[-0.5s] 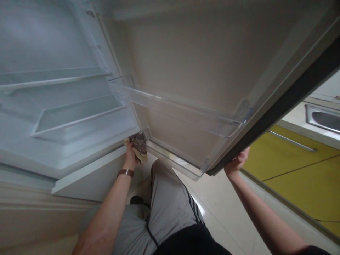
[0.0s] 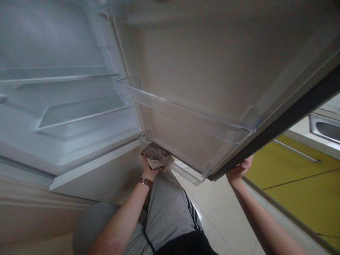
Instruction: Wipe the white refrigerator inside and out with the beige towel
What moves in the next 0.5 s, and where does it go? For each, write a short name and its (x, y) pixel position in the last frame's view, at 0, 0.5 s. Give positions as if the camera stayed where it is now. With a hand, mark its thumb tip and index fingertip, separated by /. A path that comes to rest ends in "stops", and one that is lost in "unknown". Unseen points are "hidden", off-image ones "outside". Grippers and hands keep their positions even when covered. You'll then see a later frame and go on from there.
beige and brown patterned towel: (157, 156) (202, 191)
left hand: (148, 154)/(154, 150) (188, 179)/(199, 180)

